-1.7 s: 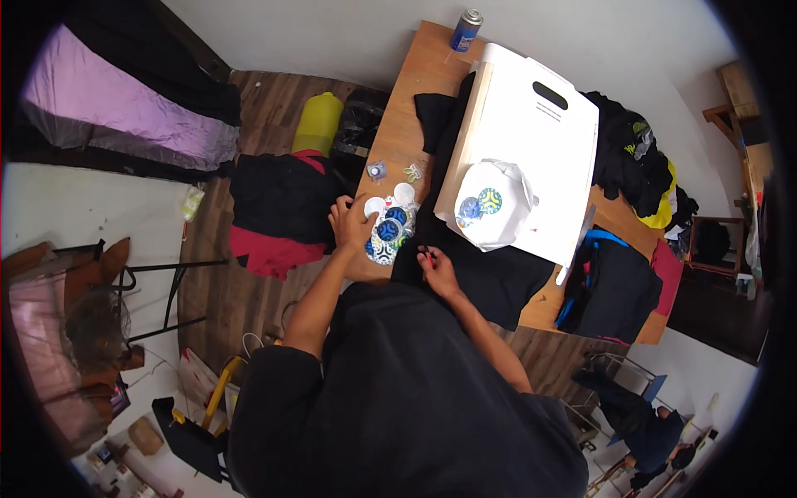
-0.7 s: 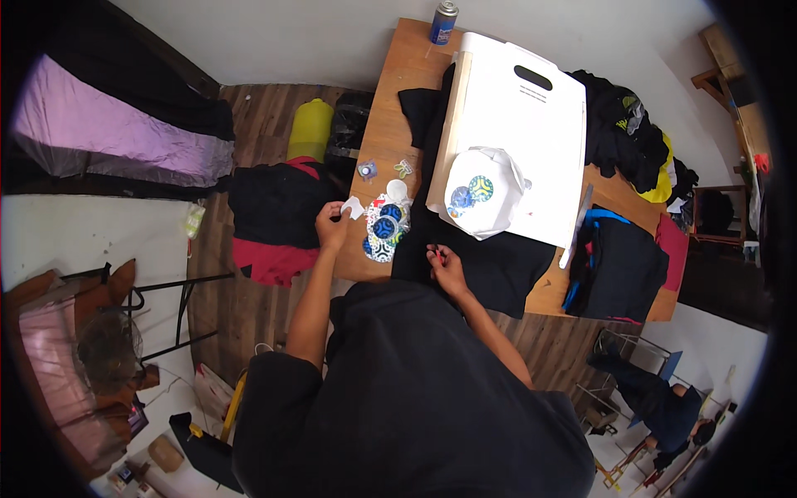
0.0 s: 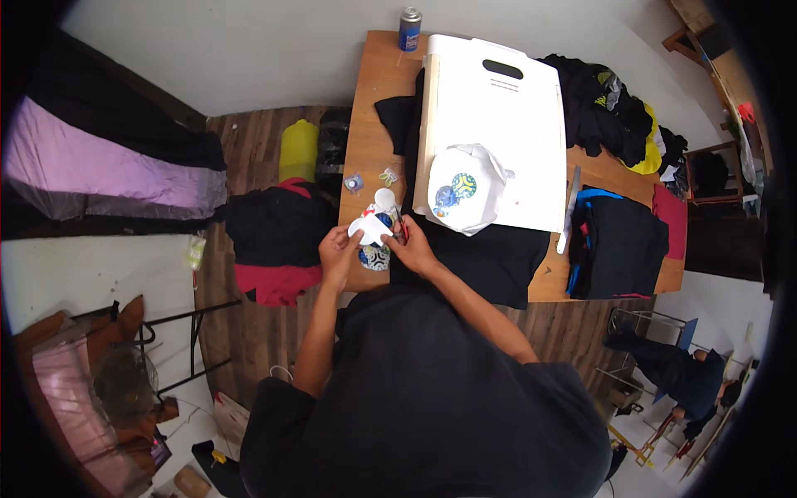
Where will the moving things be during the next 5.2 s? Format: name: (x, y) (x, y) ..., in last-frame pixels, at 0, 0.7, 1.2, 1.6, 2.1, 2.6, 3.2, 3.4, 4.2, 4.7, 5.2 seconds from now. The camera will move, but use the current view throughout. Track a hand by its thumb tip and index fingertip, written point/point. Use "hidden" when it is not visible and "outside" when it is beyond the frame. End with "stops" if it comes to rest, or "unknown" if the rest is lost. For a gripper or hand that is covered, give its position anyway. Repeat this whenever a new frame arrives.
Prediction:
red and white rectangular patch: (370, 229) (389, 246) (393, 227) (396, 238) (400, 231) (395, 226) (385, 211) (392, 217) (420, 231) (429, 231) (477, 230)
red-handled thread snips: (402, 227) (415, 244) (429, 228) (435, 231) (437, 228) (432, 224) (419, 219) (425, 226) (500, 236) (520, 223) (542, 221)
white paper tray with round patches: (467, 188) (467, 188) (467, 188) (467, 188) (467, 188) (467, 188) (467, 188) (467, 188) (465, 187) (473, 189) (497, 189)
left hand: (356, 229)/(350, 223) (367, 236)/(368, 226) (377, 220)/(380, 200) (397, 240)/(398, 219) (395, 233)/(393, 218) (389, 229)/(387, 215) (361, 208)/(362, 202) (372, 219)/(374, 211) (405, 227)/(394, 226) (413, 226)/(399, 225) (466, 229)/(452, 210)
right hand: (379, 234)/(392, 230) (394, 251)/(407, 248) (403, 234)/(407, 225) (410, 234)/(412, 225) (411, 230)/(415, 223) (408, 223)/(412, 216) (403, 216)/(407, 203) (410, 224)/(414, 210) (486, 217)/(494, 233) (500, 216)/(509, 220) (522, 213)/(530, 216)

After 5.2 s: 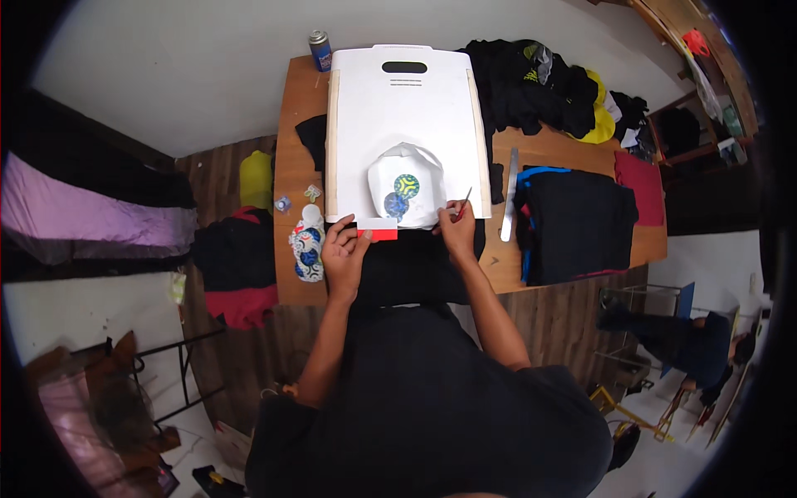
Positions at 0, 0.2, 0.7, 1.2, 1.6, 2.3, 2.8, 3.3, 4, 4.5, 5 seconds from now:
red and white rectangular patch: (377, 229) (399, 225) (414, 223) (401, 212) (401, 214) (405, 217) stops
red-handled thread snips: (462, 209) (465, 210) (452, 224) (435, 214) (430, 219) (430, 218) (430, 218) (430, 220) (429, 216) (433, 218) (429, 223)
left hand: (362, 230)/(348, 214) (390, 230)/(381, 215) (408, 224)/(405, 214) (404, 203)/(405, 205) (405, 205)/(406, 213) (407, 208)/(408, 216) (411, 210)/(411, 216) (413, 213)/(413, 219) (415, 214)/(414, 219) (411, 212)/(411, 219) (411, 208)/(411, 215)
right hand: (438, 205)/(449, 207) (443, 207)/(453, 212) (424, 220)/(426, 219) (435, 212)/(420, 218) (436, 220)/(416, 230) unknown

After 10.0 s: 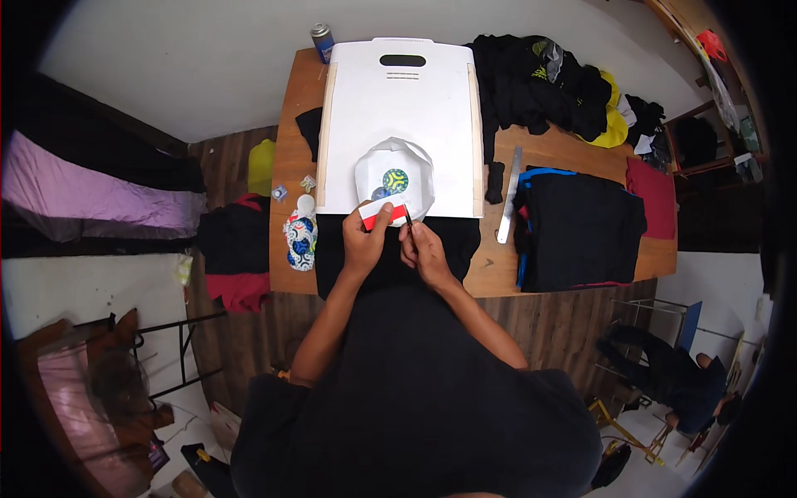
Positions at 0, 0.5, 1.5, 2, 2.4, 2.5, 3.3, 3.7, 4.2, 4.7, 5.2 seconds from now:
red and white rectangular patch: (382, 212) (382, 211) (383, 212) (387, 215) (389, 217) (388, 218) (388, 214) (388, 213) (386, 212) (385, 211) (401, 222)
red-handled thread snips: hidden (409, 220) (410, 220) (410, 222) (413, 219) (412, 219) (411, 214) (412, 210) (410, 211) (416, 209) (426, 211)

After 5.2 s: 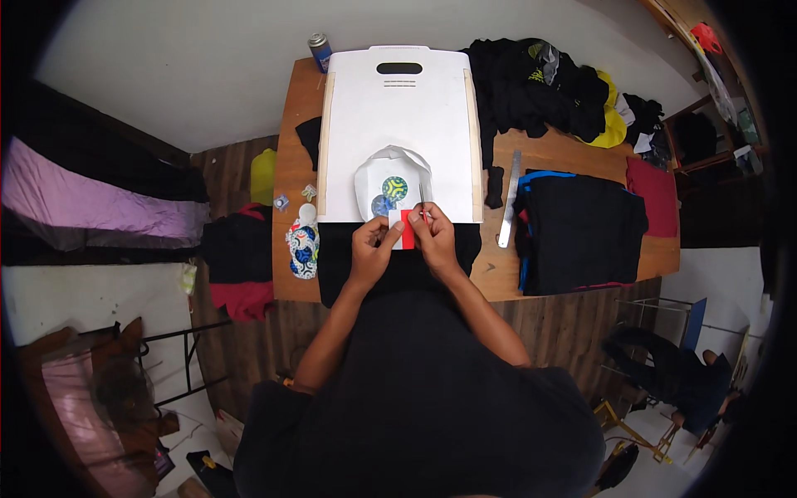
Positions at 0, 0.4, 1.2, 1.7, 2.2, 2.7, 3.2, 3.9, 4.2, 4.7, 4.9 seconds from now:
red and white rectangular patch: (401, 229) (396, 225) (400, 222) (397, 220) (392, 218) stops
red-handled thread snips: (425, 218) (410, 218) (412, 219) (414, 216) (413, 217) (411, 227) stops
left hand: (393, 221)/(394, 228) (387, 213)/(386, 226) (391, 216)/(390, 229) (389, 215)/(389, 230) (380, 207)/(380, 222) (377, 204)/(379, 219) stops
right hand: (411, 209)/(409, 211) (413, 220)/(395, 232) (415, 215)/(396, 226) (418, 213)/(402, 224) (409, 222)/(401, 225) (416, 229)/(400, 244) (415, 230)/(399, 246) unknown

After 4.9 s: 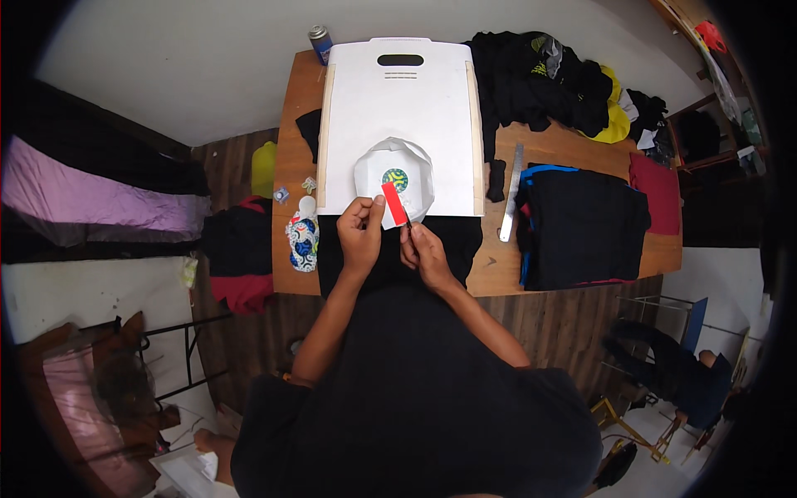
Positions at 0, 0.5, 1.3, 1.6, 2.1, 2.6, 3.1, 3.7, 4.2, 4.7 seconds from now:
red and white rectangular patch: (390, 205) (389, 204) (390, 205) (390, 205) (393, 206) (394, 207) (397, 211) (399, 212) (404, 216) (404, 217)
left hand: (375, 194)/(375, 208) (375, 193)/(376, 207) (376, 192)/(377, 208) (378, 193)/(379, 208) (380, 194)/(381, 209) (381, 194)/(382, 210) (386, 197)/(387, 211) (388, 199)/(388, 213) (393, 204)/(390, 219) (395, 205)/(390, 219)

